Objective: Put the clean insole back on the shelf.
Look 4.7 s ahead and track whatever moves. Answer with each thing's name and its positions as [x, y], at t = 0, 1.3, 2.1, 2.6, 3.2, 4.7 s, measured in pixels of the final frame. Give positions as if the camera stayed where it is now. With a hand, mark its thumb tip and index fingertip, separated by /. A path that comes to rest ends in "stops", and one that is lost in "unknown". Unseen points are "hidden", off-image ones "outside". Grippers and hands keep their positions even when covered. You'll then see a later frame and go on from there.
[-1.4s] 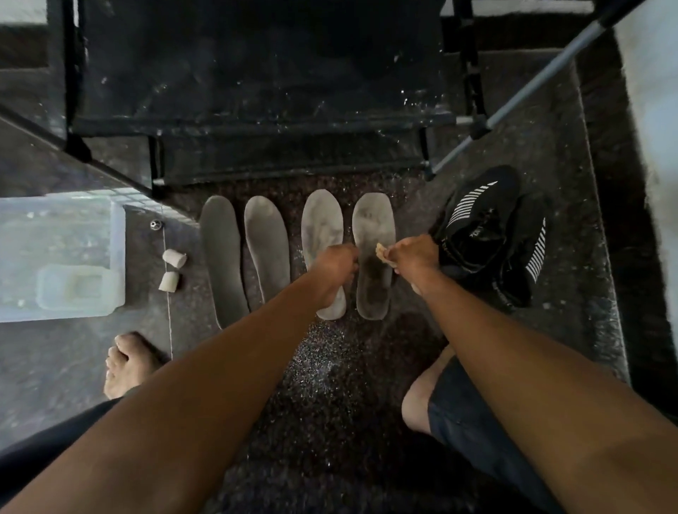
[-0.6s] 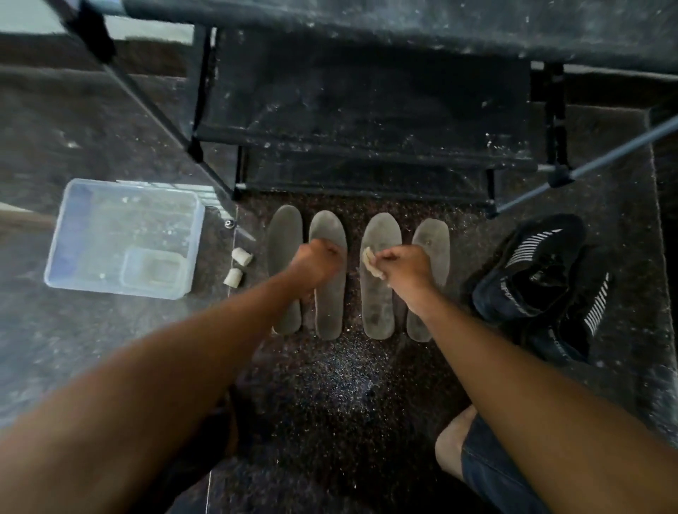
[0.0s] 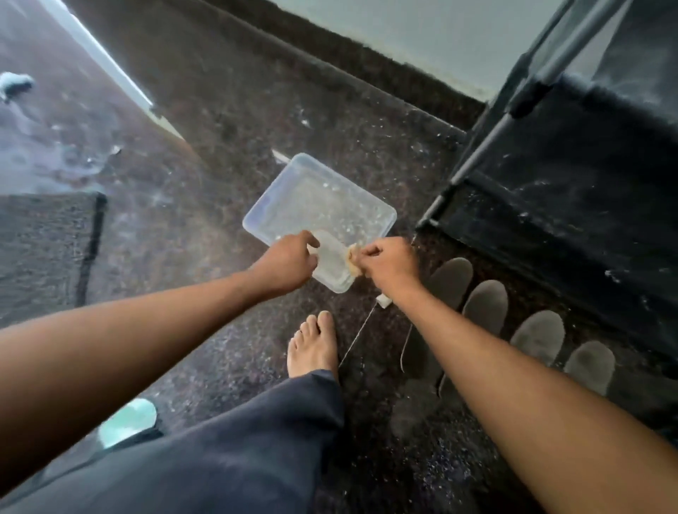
small yellow sponge: [353, 259] hidden [330, 268] stops
dark grey insole: [438, 302] [438, 302] [438, 302] [443, 307] [627, 322] outside
grey insole: [480, 316] [480, 316] [480, 316] [486, 346] outside outside
left hand: [310, 257]/[311, 247] [449, 289]/[440, 299] [422, 328]/[405, 312] [434, 328]/[429, 322] [597, 368]/[623, 321] outside
right hand: [350, 253]/[358, 265] [502, 325]/[502, 343] [483, 345]/[494, 354] [499, 349]/[504, 346] outside outside

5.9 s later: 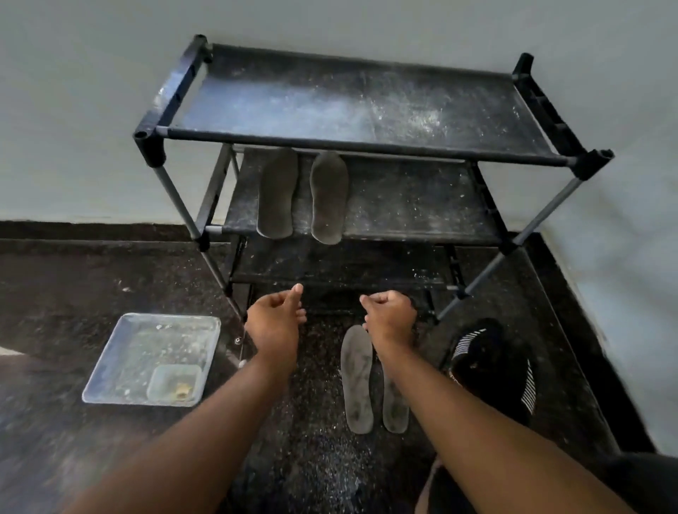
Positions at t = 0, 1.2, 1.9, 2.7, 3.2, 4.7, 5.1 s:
light grey stained insole: [357, 378] [357, 378] [354, 362] [364, 343] [394, 239] [387, 205] [388, 202]
light grey stained insole: [395, 397] [395, 397] [392, 362] [414, 315] [454, 253] [440, 210] [440, 205]
left hand: [299, 286]/[298, 299] [357, 405]/[331, 406] [346, 390]/[342, 376] [353, 383]/[348, 357] [387, 281]/[386, 267] [385, 231]/[375, 240] [367, 266]/[375, 243]
right hand: [364, 295]/[368, 302] [387, 403]/[410, 402] [401, 384]/[403, 381] [435, 335]/[434, 324] [486, 244]/[485, 232] [455, 234]/[453, 249] [451, 239]/[448, 248]

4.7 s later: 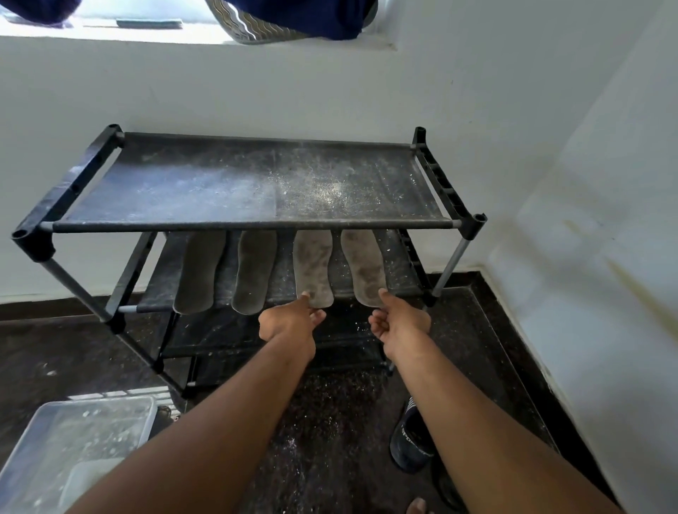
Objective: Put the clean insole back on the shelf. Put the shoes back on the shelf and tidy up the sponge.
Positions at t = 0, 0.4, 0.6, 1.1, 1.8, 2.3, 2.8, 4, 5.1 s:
black sneaker with white stripes: [412, 437] [412, 437] [412, 437] [412, 437] [436, 403] [427, 408] [446, 374] [211, 106] [235, 152]
black sneaker with white stripes: [458, 445] [458, 445] [458, 445] [458, 445] [478, 429] [476, 433] [500, 396] [296, 93] [269, 128]
left hand: [306, 296]/[301, 303] [291, 333]/[301, 306] [308, 334]/[294, 282] [319, 314]/[324, 321] [437, 446]/[437, 428] [419, 450]/[422, 448] [449, 410]/[460, 406] [151, 166]/[215, 111] [197, 174]/[195, 128]
right hand: [376, 292]/[376, 306] [374, 297]/[371, 306] [371, 296]/[368, 305] [400, 295]/[380, 316] [459, 464]/[464, 466] [468, 478]/[465, 474] [503, 425]/[490, 409] [334, 143]/[314, 109] [265, 168]/[254, 144]

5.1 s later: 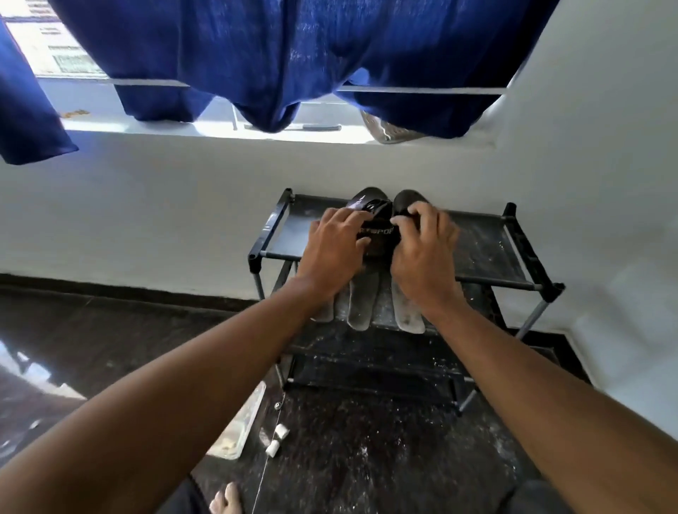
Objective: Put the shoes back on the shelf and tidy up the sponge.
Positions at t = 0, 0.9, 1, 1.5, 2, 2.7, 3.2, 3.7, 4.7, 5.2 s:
black sneaker with white stripes: [370, 217] [353, 229] hidden hidden hidden hidden hidden hidden hidden hidden
small white cap: [281, 431] [281, 431] [281, 431] [281, 431] [268, 420] [237, 416] stops
small white cap: [272, 448] [272, 448] [272, 448] [272, 448] [272, 448] [272, 448] [272, 448] [253, 409] [242, 404] [242, 404]
left hand: [365, 239]/[367, 213] [214, 424]/[218, 422] [219, 440]/[227, 434] [247, 450]/[253, 450] [246, 445]/[250, 446] [225, 440]/[227, 431] [232, 436]/[234, 422] [231, 428]/[233, 414] stops
right hand: [404, 239]/[399, 223] [272, 404]/[268, 402] [271, 410]/[268, 408] [272, 425]/[277, 426] [265, 417]/[272, 416] [240, 412]/[234, 410] [271, 439]/[263, 432] [250, 413]/[254, 406] [278, 404]/[276, 400] [274, 409]/[274, 406]

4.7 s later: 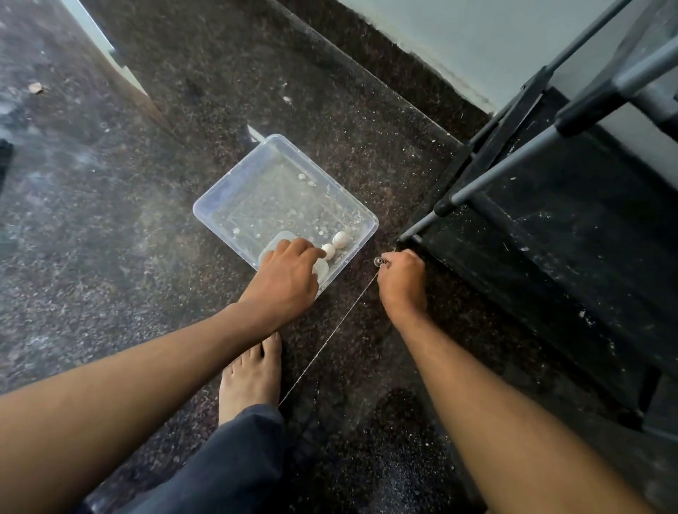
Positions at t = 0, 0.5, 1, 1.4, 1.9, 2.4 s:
small round metal piece: [379, 261] [379, 259] [355, 223] stops
left hand: [313, 270]/[323, 249] [317, 266]/[325, 246] [318, 254]/[326, 238] [310, 263]/[323, 244] [317, 261]/[322, 246] [319, 262]/[329, 247]
right hand: [388, 264]/[384, 255] [380, 268]/[378, 261] [359, 220]/[355, 216] [358, 218]/[354, 216] [357, 215]/[356, 219] [365, 227]/[361, 228]

